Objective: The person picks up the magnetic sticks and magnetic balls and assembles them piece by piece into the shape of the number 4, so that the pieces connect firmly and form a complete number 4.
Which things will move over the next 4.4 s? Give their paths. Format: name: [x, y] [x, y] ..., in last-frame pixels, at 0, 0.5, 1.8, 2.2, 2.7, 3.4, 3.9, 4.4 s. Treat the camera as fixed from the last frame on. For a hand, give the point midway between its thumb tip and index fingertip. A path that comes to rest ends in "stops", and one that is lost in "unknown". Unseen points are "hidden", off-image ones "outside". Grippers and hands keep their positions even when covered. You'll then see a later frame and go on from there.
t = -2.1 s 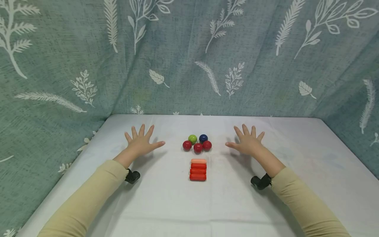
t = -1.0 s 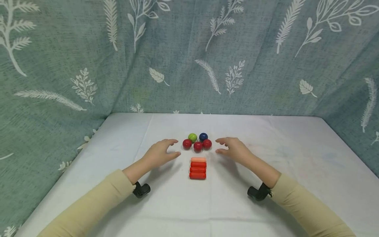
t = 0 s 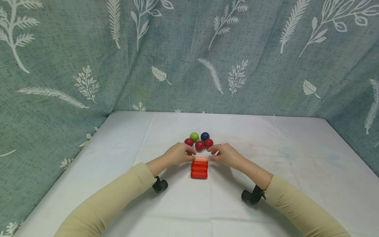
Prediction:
peach magnetic stick: [200, 159] [202, 157] [203, 156] [203, 156] [203, 156] [209, 151] stops
left hand: [188, 157] [190, 157] [191, 148] [194, 143] [193, 145] [189, 149] stops

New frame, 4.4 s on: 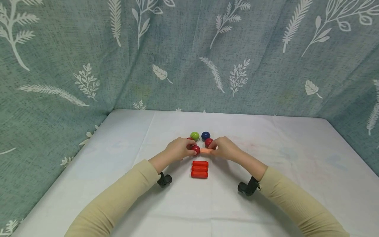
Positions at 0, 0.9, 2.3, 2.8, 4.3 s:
red magnetic ball: [209, 142] [209, 142] [212, 145] [217, 152] [214, 143]
right hand: [202, 152] [200, 154] [203, 146] [209, 151] [207, 142]

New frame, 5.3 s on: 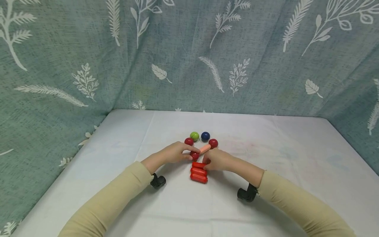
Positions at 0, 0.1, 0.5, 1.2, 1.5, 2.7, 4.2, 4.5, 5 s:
red magnetic ball: [195, 155] [195, 157] [197, 159] stops
red magnetic ball: [213, 144] [213, 143] [212, 144] [211, 143] [206, 142] [201, 142] stops
red magnetic stick: [200, 165] [201, 166] [212, 167] [216, 167] [216, 166] [212, 162] stops
left hand: [189, 156] [189, 157] [192, 160] stops
right hand: [197, 167] [199, 168] [210, 169] [213, 167] [213, 167] [209, 164] [212, 158] [210, 144] [200, 132]

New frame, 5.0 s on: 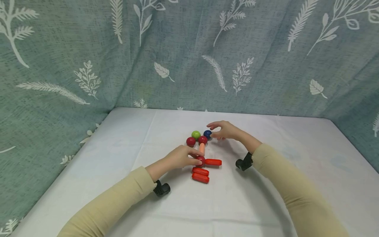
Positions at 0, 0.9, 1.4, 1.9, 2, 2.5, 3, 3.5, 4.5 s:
blue magnetic ball: [208, 134] [209, 135] [214, 137] [222, 149] [224, 151] [228, 162] [227, 163] [226, 163] [225, 158]
right hand: [202, 132] [201, 135] [204, 138] [213, 151] [215, 152] [220, 163] [219, 164] [219, 163] [218, 159]

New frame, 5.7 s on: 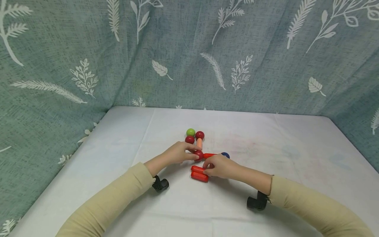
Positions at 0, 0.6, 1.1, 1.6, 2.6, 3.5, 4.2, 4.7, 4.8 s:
red magnetic stick: [200, 170] [215, 172] [227, 172] [228, 172] [235, 162] [228, 142] [224, 144] stops
right hand: [197, 172] [212, 173] [224, 174] [218, 173] [225, 159] [220, 140] [217, 142] stops

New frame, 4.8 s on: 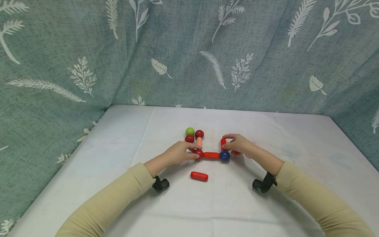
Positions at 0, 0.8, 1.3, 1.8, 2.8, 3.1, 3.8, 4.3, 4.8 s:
left hand: [193, 153] [202, 155] stops
right hand: [216, 142] [216, 142] [216, 142] [218, 141] [207, 156] [211, 138] [196, 130] [193, 135] [193, 135]

